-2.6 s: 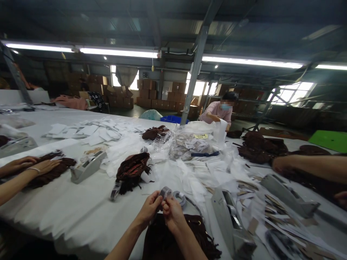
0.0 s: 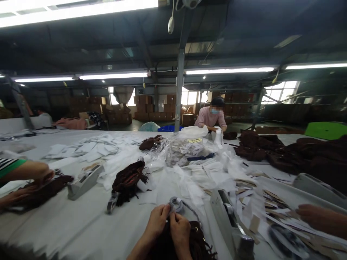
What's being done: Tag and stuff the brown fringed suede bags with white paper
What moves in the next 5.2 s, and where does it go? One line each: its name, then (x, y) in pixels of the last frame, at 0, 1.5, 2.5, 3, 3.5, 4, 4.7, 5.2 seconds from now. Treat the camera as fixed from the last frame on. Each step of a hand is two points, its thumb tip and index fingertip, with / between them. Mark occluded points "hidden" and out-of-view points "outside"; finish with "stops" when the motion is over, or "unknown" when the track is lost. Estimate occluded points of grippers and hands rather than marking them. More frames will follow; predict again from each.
coiled strap in gray-white wrapping: (172, 206) (167, 204) (166, 206) (171, 209) (173, 211) (170, 220) (168, 220) (163, 209)
left hand: (171, 204)/(170, 215) (166, 207)/(168, 218) (164, 206)/(164, 216) (168, 207)/(169, 220) (171, 213)/(169, 223) (171, 220)/(171, 233) (168, 217)/(171, 220) (164, 210)/(167, 216)
right hand: (172, 209)/(169, 222) (167, 218)/(166, 216) (169, 206)/(170, 211) (172, 211)/(168, 208) (174, 217)/(168, 209) (171, 229)/(167, 217) (170, 221)/(164, 214) (252, 218)/(251, 227)

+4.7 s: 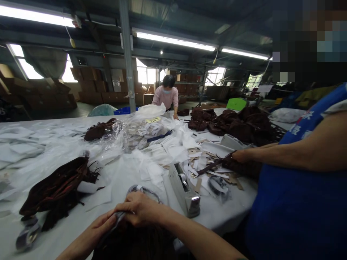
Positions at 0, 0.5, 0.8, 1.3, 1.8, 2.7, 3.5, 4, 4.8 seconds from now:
coiled strap in gray-white wrapping: (119, 216) (115, 205) (116, 200) (115, 204) (115, 204) (110, 201) (112, 203) (116, 206) (112, 199)
brown and white cardboard strip: hidden hidden hidden hidden hidden (154, 194) (128, 194) (125, 194) (130, 213)
left hand: (118, 214)/(125, 213) (113, 207)/(121, 209) (112, 202)/(116, 208) (113, 208)/(113, 222) (112, 208)/(112, 221) (107, 202)/(109, 210) (108, 202)/(112, 209) (115, 201)/(118, 212) (107, 202)/(114, 208)
right hand: (123, 216)/(115, 211) (199, 176)/(198, 183) (192, 181)/(195, 185) (197, 181)/(198, 186) (193, 168)/(195, 169) (160, 195)/(162, 198) (125, 208)/(125, 199) (123, 199)/(122, 199) (129, 215)/(127, 222)

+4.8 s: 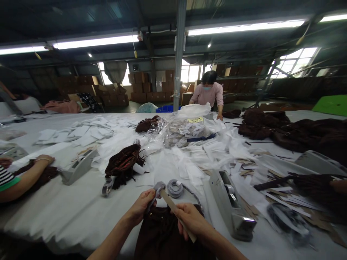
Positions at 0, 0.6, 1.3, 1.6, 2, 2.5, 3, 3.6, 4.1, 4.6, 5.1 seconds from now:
coiled strap in gray-white wrapping: (159, 188) (164, 193) (165, 195) (168, 194) (170, 189) (164, 190) (163, 190) (165, 198) (164, 199) (166, 199) (168, 208)
brown and white cardboard strip: (173, 207) (170, 204) (159, 186) (162, 184) (163, 181) (158, 183) (155, 185) (160, 189) (159, 186) (161, 187) (163, 190)
left hand: (156, 189)/(159, 196) (162, 194)/(163, 202) (164, 197)/(164, 204) (166, 198)/(161, 205) (167, 194)/(168, 201) (165, 191)/(164, 201) (163, 190)/(162, 199) (166, 202)/(161, 208) (164, 197)/(163, 202) (164, 202)/(169, 203) (165, 203)/(168, 209)
right hand: (173, 208)/(171, 214) (168, 199)/(167, 208) (169, 195)/(168, 205) (170, 195)/(170, 203) (168, 195)/(169, 197) (165, 189)/(165, 200) (163, 191)/(166, 197) (172, 197)/(166, 197) (165, 189)/(168, 194) (168, 194)/(169, 196) (166, 198)/(170, 199)

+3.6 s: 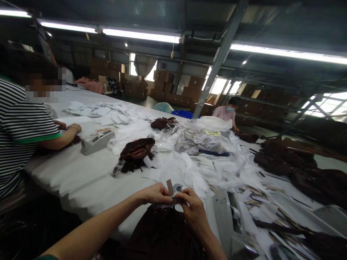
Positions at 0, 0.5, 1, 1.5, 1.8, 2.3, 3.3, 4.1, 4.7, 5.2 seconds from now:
coiled strap in gray-white wrapping: (173, 198) (172, 198) (174, 199) (175, 207) (172, 203) (173, 203) (173, 203) (175, 217) (174, 226) (167, 215)
brown and white cardboard strip: (170, 188) (170, 184) (171, 186) (173, 189) (172, 191) (174, 196) (173, 199) (176, 213) (174, 223) hidden
left hand: (175, 202)/(167, 205) (174, 196)/(170, 200) (175, 201)/(176, 204) (175, 202)/(174, 209) (173, 200)/(173, 206) (171, 206)/(169, 209) (173, 207)/(166, 211) (172, 223)/(170, 221) (169, 227)/(166, 228) (168, 209)/(162, 211)
right hand: (180, 199)/(174, 197) (175, 189)/(176, 195) (176, 195)/(177, 197) (174, 197)/(177, 200) (170, 203)/(167, 197) (169, 207)/(168, 205) (174, 204)/(175, 208) (179, 210)/(179, 211) (178, 215)/(179, 218) (175, 206)/(173, 212)

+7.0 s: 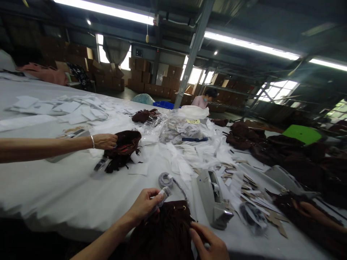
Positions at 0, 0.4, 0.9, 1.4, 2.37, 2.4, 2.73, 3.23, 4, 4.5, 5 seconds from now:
coiled strap in gray-white wrapping: (163, 194) (172, 200) (177, 203) (174, 202) (175, 203) (176, 201) (174, 205) (170, 203) (167, 201) (169, 200) (165, 199)
brown and white cardboard strip: (162, 195) (165, 199) (165, 203) (164, 203) (166, 205) (167, 202) (169, 205) (171, 205) (167, 201) (166, 199) (163, 196)
left hand: (165, 193)/(165, 199) (169, 202)/(173, 203) (168, 203)/(169, 206) (166, 202)/(167, 205) (168, 205)/(169, 208) (168, 205)/(170, 209) (168, 209)/(171, 210) (167, 211)/(173, 209) (165, 205)/(170, 199) (166, 201)/(168, 196) (164, 191)/(163, 202)
right hand: (186, 223)/(185, 215) (165, 196)/(166, 189) (175, 200)/(176, 190) (222, 203)/(222, 210) (231, 234)/(227, 240) (229, 233)/(224, 238) (175, 217)/(170, 218) (169, 205)/(169, 219) (169, 204)/(167, 210) (168, 200)/(174, 194) (163, 197)/(162, 189)

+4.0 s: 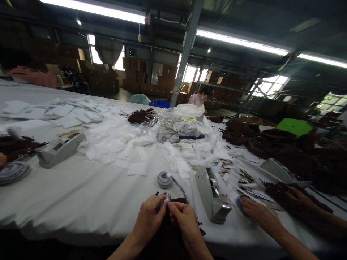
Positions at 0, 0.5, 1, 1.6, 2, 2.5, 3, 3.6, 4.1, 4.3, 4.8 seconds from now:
brown fringed suede bag: (165, 240) (165, 240) (165, 240) (165, 240) (165, 240) (164, 243) (163, 245) (154, 237) (156, 231) (157, 226) (163, 223)
coiled strap in gray-white wrapping: (165, 199) (167, 198) (163, 197) (161, 197) (166, 194) (166, 192) (151, 188) (134, 178) (148, 180) stops
brown and white cardboard strip: (166, 199) (165, 198) (162, 194) (159, 195) (158, 192) (155, 191) hidden hidden hidden hidden hidden
left hand: (165, 203)/(169, 197) (165, 199)/(167, 194) (163, 189)/(163, 201) (162, 187)/(161, 198) (160, 187)/(160, 194) (156, 185)/(156, 194) (146, 179)/(142, 189) (131, 173)/(132, 180) (166, 198)/(167, 188) (167, 194)/(167, 193) (158, 183)/(158, 182)
right hand: (168, 202)/(167, 209) (167, 198)/(174, 192) (162, 195)/(162, 188) (166, 194)/(164, 196) (181, 201)/(178, 192) (187, 242)/(190, 245) unknown

